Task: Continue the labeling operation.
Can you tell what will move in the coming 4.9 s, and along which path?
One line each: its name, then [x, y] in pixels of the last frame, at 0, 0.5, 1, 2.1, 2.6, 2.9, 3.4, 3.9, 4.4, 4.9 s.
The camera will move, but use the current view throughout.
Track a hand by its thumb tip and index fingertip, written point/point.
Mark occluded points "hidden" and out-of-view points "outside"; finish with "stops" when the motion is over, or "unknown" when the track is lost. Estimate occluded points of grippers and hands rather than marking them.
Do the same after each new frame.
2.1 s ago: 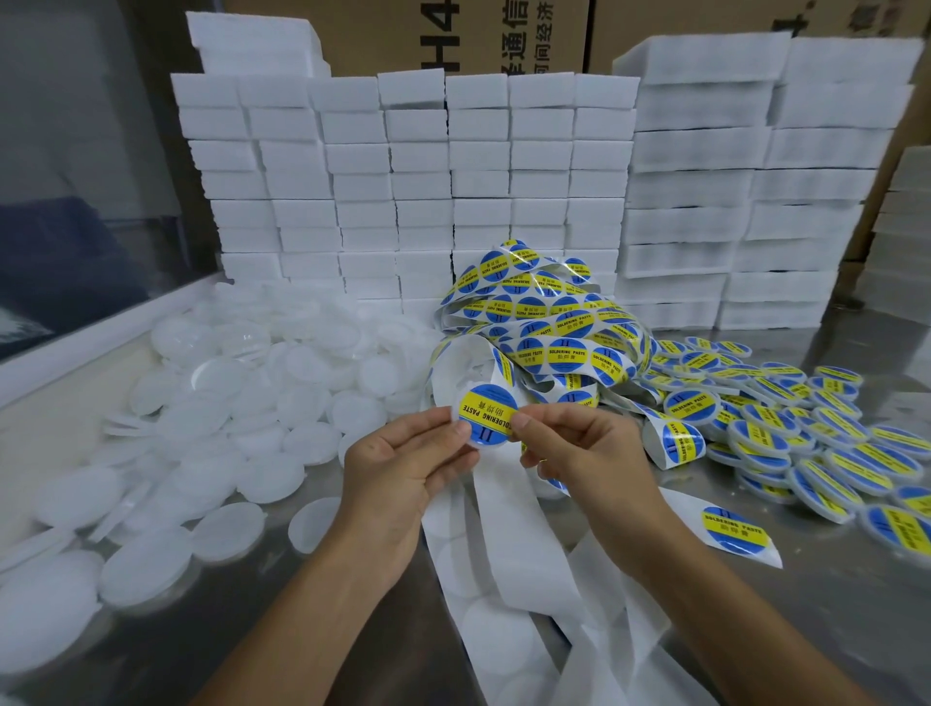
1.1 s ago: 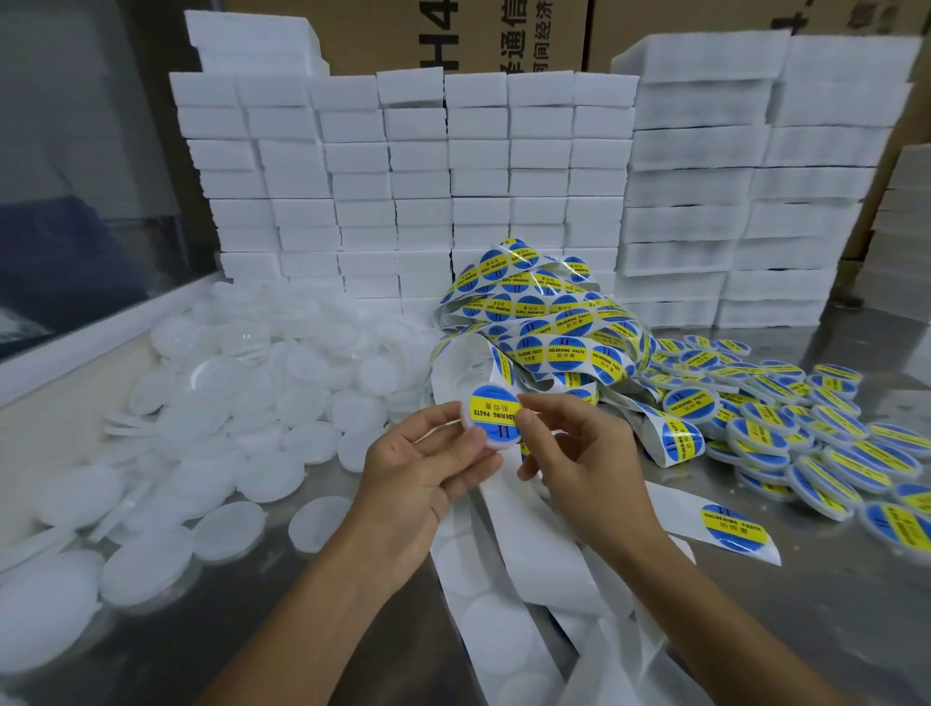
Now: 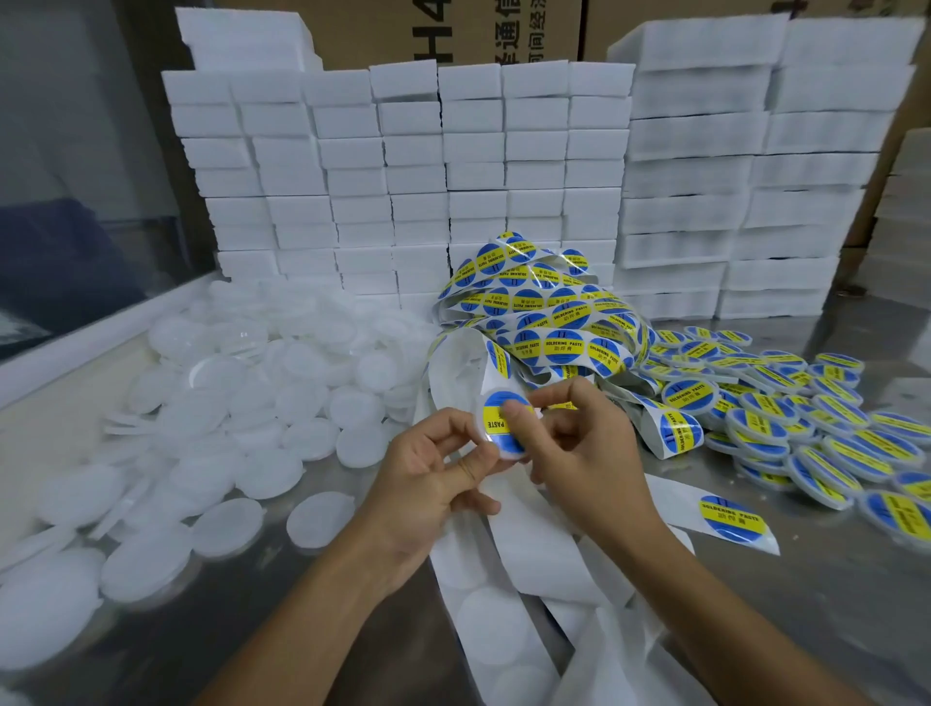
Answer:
white round plastic lid: [506, 424] [495, 419] [647, 338] hidden hidden hidden hidden hidden hidden hidden
round blue and yellow label: [506, 422] [496, 418] [647, 336] hidden hidden hidden hidden hidden hidden hidden
white round plastic lid: [320, 520] [320, 520] [320, 520] [320, 520] [320, 520] [320, 520] [320, 520] [320, 520] [354, 488] [390, 455]
round blue and yellow label: hidden hidden hidden [504, 374] [487, 400] [488, 410] [511, 421] [522, 377] [482, 408] [496, 397]
long white label backing strip: [531, 524] [531, 524] [520, 503] [529, 491] [500, 505] [496, 514] [489, 513] [476, 508] [482, 519] [482, 519]
left hand: [501, 449]/[494, 445] [473, 440]/[472, 435] [508, 452]/[467, 408] [504, 466]/[511, 433] [477, 443]/[490, 444] [483, 444]/[486, 463] [469, 449]/[474, 461] [468, 462]/[461, 455] [371, 442]/[380, 435] [359, 490]/[353, 448]
right hand: [505, 403]/[532, 414] [501, 416]/[512, 387] [623, 365]/[642, 332] [520, 431]/[525, 394] [503, 431]/[501, 422] [498, 439]/[498, 435] [523, 429]/[524, 443] [532, 406]/[529, 410] [506, 442]/[497, 427] [513, 418]/[516, 394]

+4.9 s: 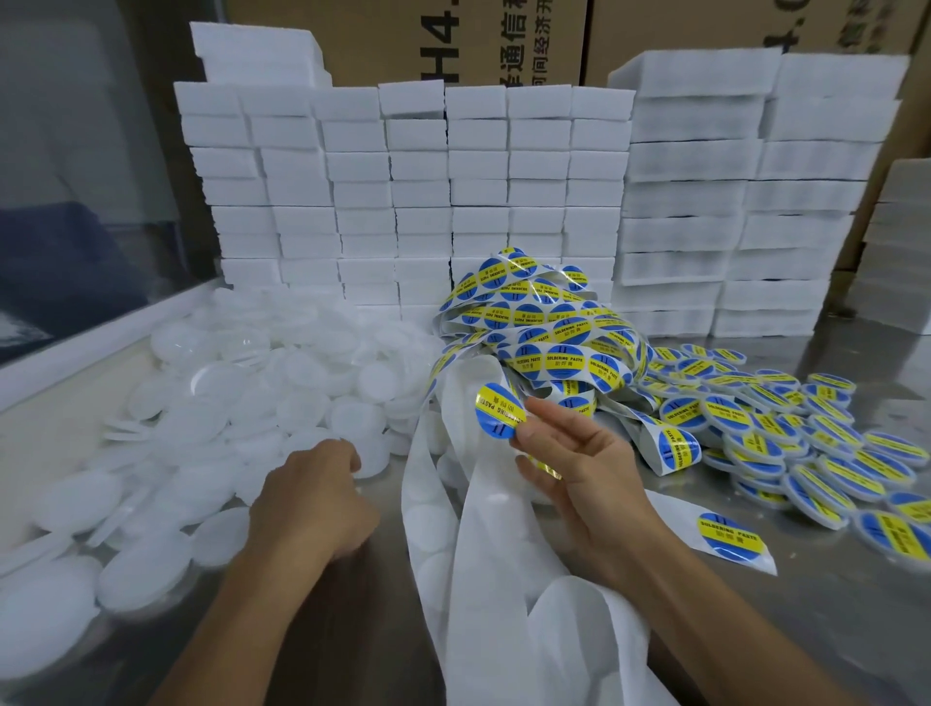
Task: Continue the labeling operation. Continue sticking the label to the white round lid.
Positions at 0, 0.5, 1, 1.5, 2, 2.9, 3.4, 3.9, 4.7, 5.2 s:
white round plastic lid: [396, 467] [435, 433] [450, 424] [462, 425] [475, 432] [477, 435] [489, 434] [504, 441] [515, 459] [486, 454]
round blue and yellow label: [500, 410] [513, 401] [529, 400] [497, 414] [480, 429] [479, 433] [491, 432] [505, 439] [516, 457] [487, 454]
left hand: [361, 502]/[355, 458] [414, 417]/[432, 419] [423, 431]/[429, 420] [446, 433]/[442, 418] [454, 438]/[450, 421] [460, 439]/[453, 422] [478, 450]/[469, 430] [490, 455]/[494, 415] [502, 467]/[512, 428] [459, 432]/[474, 435]
right hand: [517, 432]/[520, 408] [529, 418]/[532, 398] [542, 409]/[544, 401] [522, 421]/[512, 414] [503, 430]/[499, 422] [504, 437]/[505, 430] [509, 427]/[539, 397] [523, 422]/[513, 431] [519, 414]/[546, 456] [489, 445]/[511, 442]

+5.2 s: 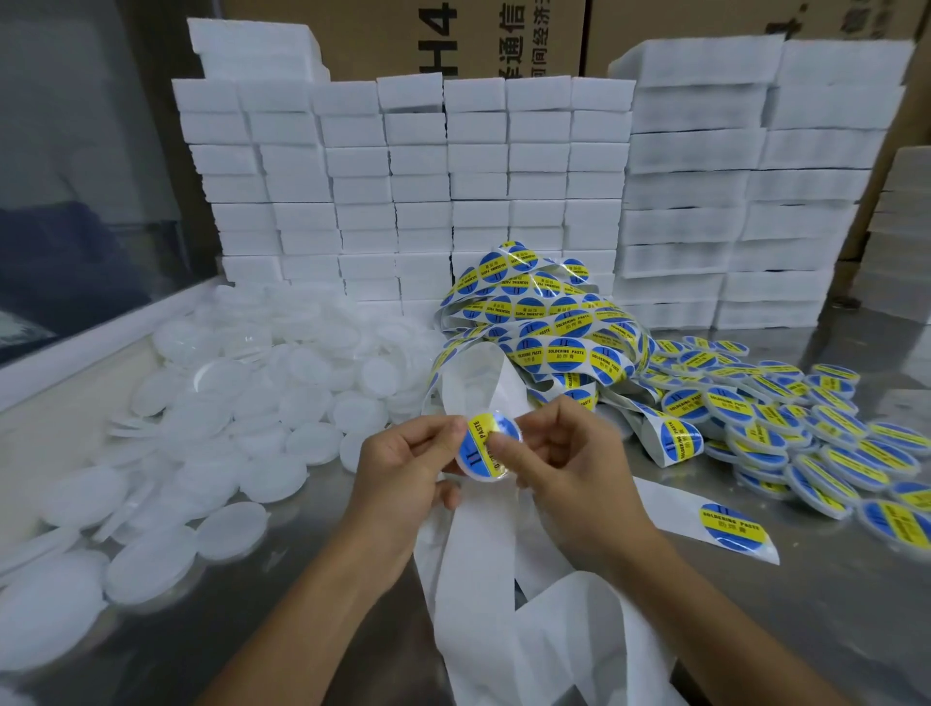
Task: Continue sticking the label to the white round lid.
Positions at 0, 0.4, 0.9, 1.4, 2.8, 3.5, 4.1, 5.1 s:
white round plastic lid: [487, 445] [481, 457] [673, 358] hidden hidden hidden hidden hidden
round blue and yellow label: [489, 445] [483, 455] [673, 357] hidden hidden hidden hidden hidden
round blue and yellow label: hidden hidden hidden hidden [470, 417] [484, 423] [541, 377] [487, 418]
long white label backing strip: [480, 536] [480, 536] [495, 511] [496, 503] [497, 524] [494, 532] [466, 535] [460, 542]
left hand: [461, 424]/[475, 427] [461, 418]/[470, 434] [503, 465]/[471, 439] [489, 488]/[481, 456] [474, 445]/[464, 430] [466, 453]/[459, 474] [468, 463]/[464, 469] [386, 455]/[391, 458]
right hand: [490, 437]/[513, 433] [491, 447]/[495, 441] [687, 362]/[682, 351] [692, 401]/[709, 382] [487, 463]/[490, 451] [499, 448]/[499, 452] [554, 403]/[548, 406] [505, 437]/[502, 414]

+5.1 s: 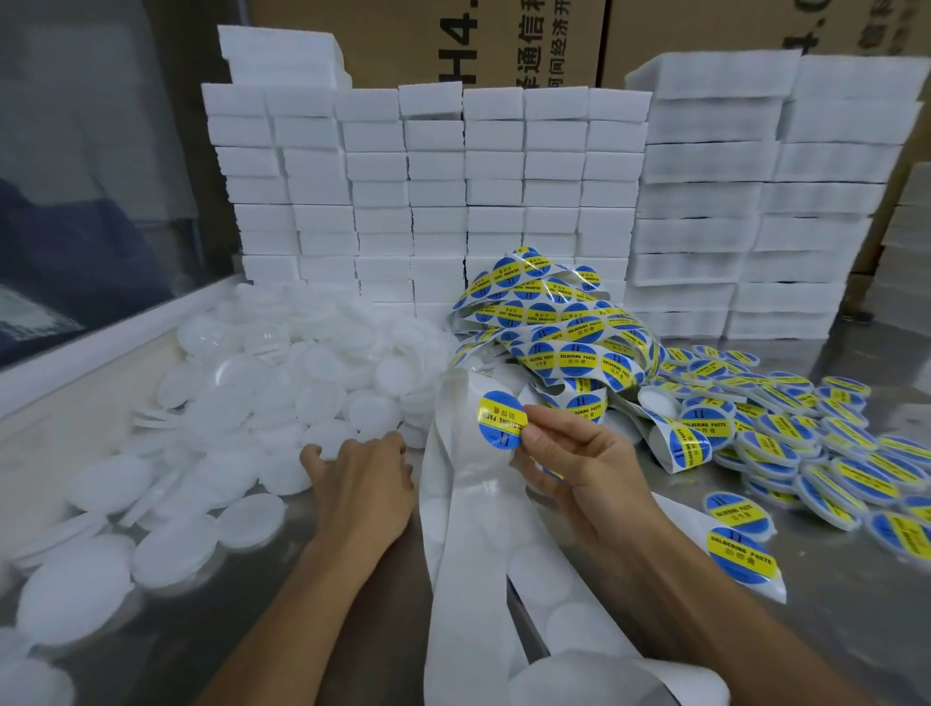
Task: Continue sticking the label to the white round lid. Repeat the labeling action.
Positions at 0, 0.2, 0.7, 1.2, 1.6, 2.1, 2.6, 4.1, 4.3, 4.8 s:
white round plastic lid: hidden hidden [403, 409] [507, 425] [501, 431] [513, 435] [489, 426] [495, 436] [503, 431] [487, 425]
round blue and yellow label: [502, 419] [516, 415] [544, 361] [550, 365] [524, 379] [535, 372] [540, 362] [539, 365] [546, 365] [517, 405]
left hand: [401, 453]/[405, 456] [392, 458]/[405, 444] [402, 407]/[421, 386] [485, 430]/[501, 406] [514, 450]/[510, 450] [491, 433]/[507, 445] [457, 406]/[489, 398] [464, 408]/[478, 421] [479, 437]/[476, 420] [467, 428]/[463, 413]
right hand: [520, 438]/[516, 415] [531, 424]/[532, 415] [534, 416]/[553, 376] [527, 425]/[563, 383] [511, 441]/[534, 392] [513, 434]/[547, 389] [477, 466]/[553, 371] [507, 438]/[551, 383] [531, 416]/[561, 384] [541, 412]/[535, 415]

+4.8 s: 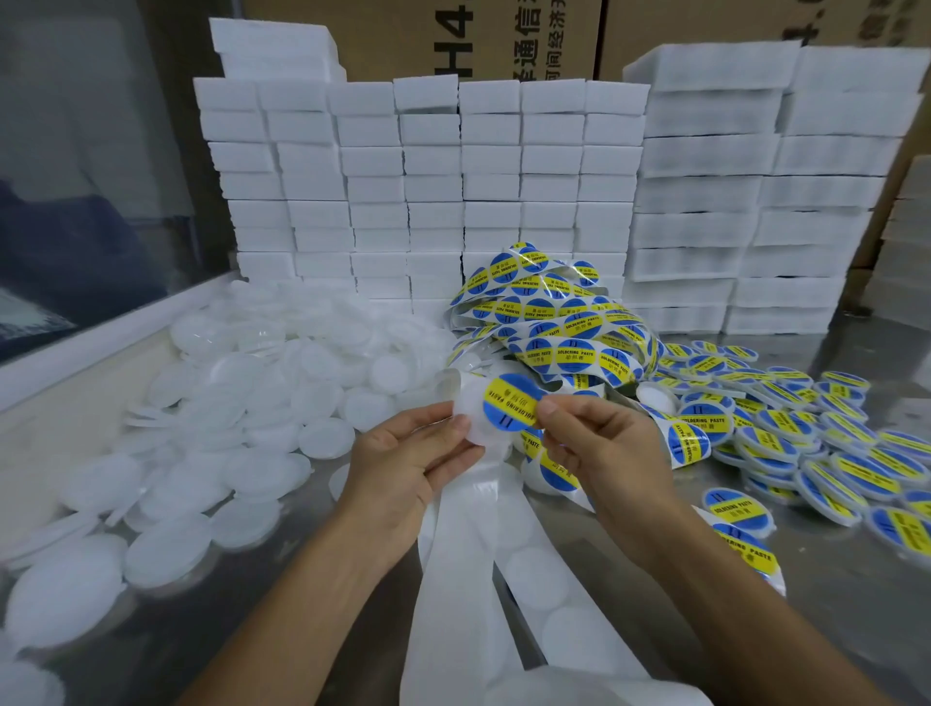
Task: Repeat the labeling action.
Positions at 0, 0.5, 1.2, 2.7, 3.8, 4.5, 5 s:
white round plastic lid: [483, 422] [491, 423] [500, 420] [509, 446] [513, 443] hidden hidden
round blue and yellow label: [514, 402] [498, 419] [504, 422] [509, 446] [513, 442] hidden hidden
long white label backing strip: [460, 542] [460, 542] [460, 542] [460, 542] [460, 542] [473, 509] [502, 509]
left hand: [463, 426]/[459, 410] [469, 426]/[467, 414] [481, 431]/[472, 413] [490, 420]/[498, 433] [484, 427]/[486, 425] [461, 455]/[460, 448] [480, 475]/[499, 411]
right hand: [537, 409]/[532, 411] [521, 421]/[520, 417] [528, 413]/[536, 424] [518, 421]/[538, 444] [489, 461]/[498, 423] [697, 399]/[708, 403] [509, 378]/[509, 377]

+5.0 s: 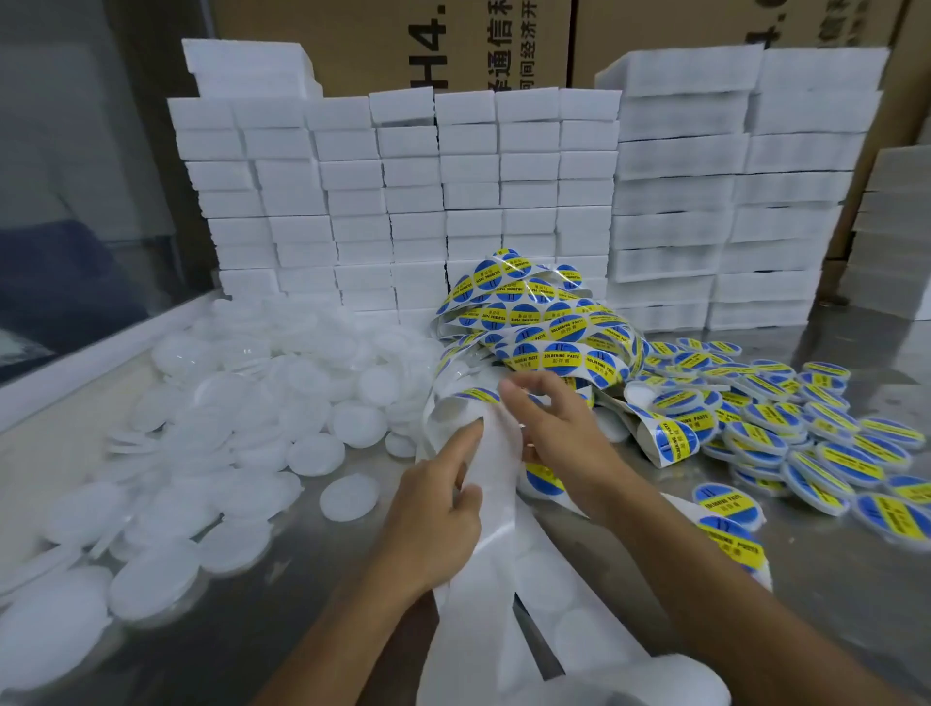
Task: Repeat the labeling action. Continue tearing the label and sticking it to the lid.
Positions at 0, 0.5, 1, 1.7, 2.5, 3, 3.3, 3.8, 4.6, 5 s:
white round plastic lid: [349, 496] [349, 496] [349, 496] [349, 496] hidden hidden [371, 410] [472, 421] [454, 411] [465, 414]
round blue and yellow label: [477, 397] [508, 361] [483, 411] [512, 394] [500, 395] [516, 371] [518, 368] [509, 358] [498, 385] [469, 411]
long white label backing strip: [490, 517] [534, 500] [516, 521] [476, 532] [442, 533] stops
left hand: [471, 483]/[487, 417] [502, 467]/[480, 406] [479, 445]/[484, 438] [462, 462]/[462, 468] [365, 474]/[367, 451] [375, 487]/[365, 481] [395, 412]/[359, 381] [490, 444]/[475, 414] [436, 425]/[425, 417] [446, 428]/[436, 417]
right hand: [495, 384]/[495, 383] [507, 433]/[504, 360] [506, 434]/[486, 400] [529, 392]/[535, 384] [514, 401]/[516, 396] [523, 394]/[525, 394] [525, 390]/[529, 381] [484, 417]/[517, 375] [518, 395]/[516, 391] [493, 415]/[491, 411]

